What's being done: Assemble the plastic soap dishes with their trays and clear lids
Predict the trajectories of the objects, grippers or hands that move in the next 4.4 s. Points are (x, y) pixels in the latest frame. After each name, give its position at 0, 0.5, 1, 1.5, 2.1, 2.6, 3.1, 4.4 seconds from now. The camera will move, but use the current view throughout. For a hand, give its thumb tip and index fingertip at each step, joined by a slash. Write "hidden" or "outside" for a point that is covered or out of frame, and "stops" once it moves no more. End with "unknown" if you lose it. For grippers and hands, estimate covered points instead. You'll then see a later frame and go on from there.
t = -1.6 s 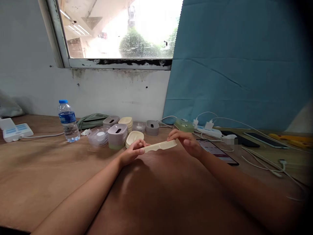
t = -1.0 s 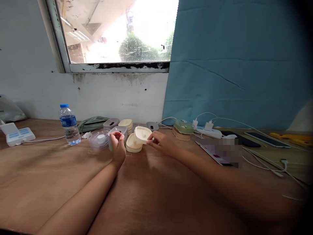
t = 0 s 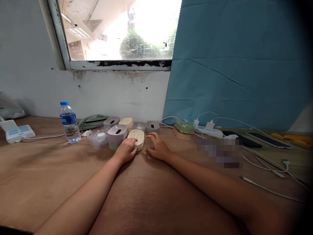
green slotted soap dish: (184, 125) (182, 125) (179, 127) (173, 166) (176, 170) (171, 168) (162, 167) (163, 167)
clear plastic lid: (184, 122) (183, 122) (180, 123) (170, 157) (175, 145) (166, 125) hidden (139, 125)
left hand: (136, 148)/(139, 142) (137, 148)/(139, 141) (138, 149)/(138, 139) (157, 172)/(158, 148) (154, 163)/(155, 146) (156, 164)/(158, 160) stops
right hand: (148, 147)/(146, 137) (179, 126)/(187, 120) (179, 132)/(186, 124) (177, 174)/(174, 156) (184, 155)/(180, 146) (171, 129)/(168, 130) unknown

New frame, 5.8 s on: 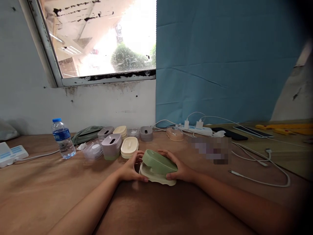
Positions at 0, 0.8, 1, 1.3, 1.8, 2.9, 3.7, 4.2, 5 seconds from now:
green slotted soap dish: (159, 163) (168, 144) (161, 134) (147, 123) (145, 129) stops
cream soap dish tray: (156, 176) (157, 170) (156, 168) (154, 168) (153, 168) (153, 168) (153, 167) (153, 168) (155, 170)
left hand: (147, 183)/(146, 154) (151, 186)/(148, 172) (152, 184)/(148, 171) (152, 183)/(148, 170) (152, 183)/(148, 170) (152, 183)/(149, 170) (152, 184)/(149, 169) (151, 184)/(149, 169) (144, 181)/(148, 178)
right hand: (167, 178)/(158, 151) (171, 152)/(164, 152) (157, 140)/(156, 135) (144, 131)/(147, 128) (143, 134)/(146, 129) (144, 133)/(146, 131) (145, 132)/(145, 129) (143, 133)/(143, 129) (154, 148)/(150, 147)

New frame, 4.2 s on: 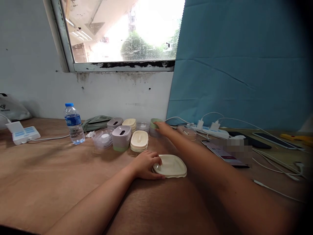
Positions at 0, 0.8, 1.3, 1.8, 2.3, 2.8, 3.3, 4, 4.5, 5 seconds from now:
cream soap dish tray: (170, 166) (170, 167) (164, 146) (140, 137) stops
pink slotted soap dish: (187, 133) (187, 133) (187, 133) (187, 133) (187, 133) (187, 132) (185, 135) (187, 176) (186, 179) (186, 179)
clear plastic lid: (187, 129) (187, 129) (187, 129) (187, 129) (187, 129) (187, 129) (185, 131) (187, 168) (192, 154) (182, 140)
left hand: (164, 181)/(162, 166) (156, 177)/(161, 174) (162, 163)/(164, 162) (144, 146)/(145, 144) (143, 144)/(143, 141) (147, 149)/(148, 144) (148, 152)/(151, 151) (167, 169)/(164, 157) (179, 188)/(168, 156) (180, 188)/(173, 169)
right hand: (154, 128)/(153, 124) (168, 145)/(164, 143) (194, 150)/(191, 149) (192, 152)/(190, 151) (192, 153)/(189, 153) (183, 140)/(183, 129) (187, 137)/(188, 132) (202, 189)/(193, 160) (208, 163)/(197, 152) (196, 135)/(189, 141)

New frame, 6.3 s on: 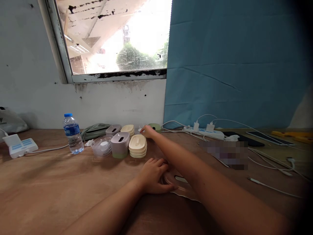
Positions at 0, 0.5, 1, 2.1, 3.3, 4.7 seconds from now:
pink slotted soap dish: (179, 184) (185, 182) (183, 176) (192, 147) (163, 138) (158, 148)
cream soap dish tray: (180, 195) (186, 197) (183, 190) (171, 167) (138, 140) (139, 139)
left hand: (177, 191)/(172, 171) (177, 199)/(169, 164) (176, 192)/(166, 161) (172, 184)/(164, 164) (143, 148)/(144, 143) (155, 172)/(149, 175)
right hand: (139, 130)/(139, 130) (158, 146)/(155, 145) (199, 196)/(179, 158) (196, 148)/(190, 148) (162, 150)/(162, 141) (195, 172)/(203, 178)

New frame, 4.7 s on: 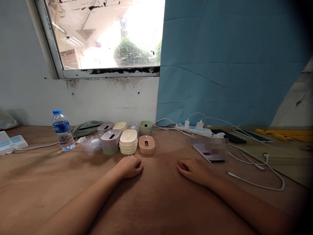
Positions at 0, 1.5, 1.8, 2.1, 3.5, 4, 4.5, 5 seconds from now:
cream soap dish tray: (129, 136) (129, 136) (129, 136) (129, 136) (129, 136) (129, 135) (161, 158) hidden
left hand: (142, 167)/(137, 170) (143, 166)/(138, 169) (143, 166)/(138, 169) (143, 165)/(138, 168) (129, 145)/(131, 142) (130, 144)/(132, 145) (147, 167)/(150, 173) unknown
right hand: (179, 166)/(186, 172) (183, 168)/(189, 170) (183, 168)/(189, 171) (183, 168)/(189, 170) (183, 168)/(188, 170) (183, 168)/(188, 170) (184, 156)/(188, 160) (181, 160)/(185, 164)

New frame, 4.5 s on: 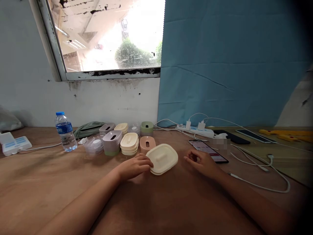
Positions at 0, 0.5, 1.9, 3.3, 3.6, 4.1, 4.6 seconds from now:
pink slotted soap dish: (147, 144) (147, 144) (159, 154) (157, 168) stops
clear plastic lid: (134, 129) (134, 129) (134, 129) (134, 129) (134, 129) (136, 127) (135, 120)
cream soap dish tray: (162, 159) hidden (158, 173) (157, 180) stops
right hand: (184, 157)/(189, 161) (182, 161)/(186, 165) (172, 167)/(163, 158) (168, 185)/(156, 162) stops

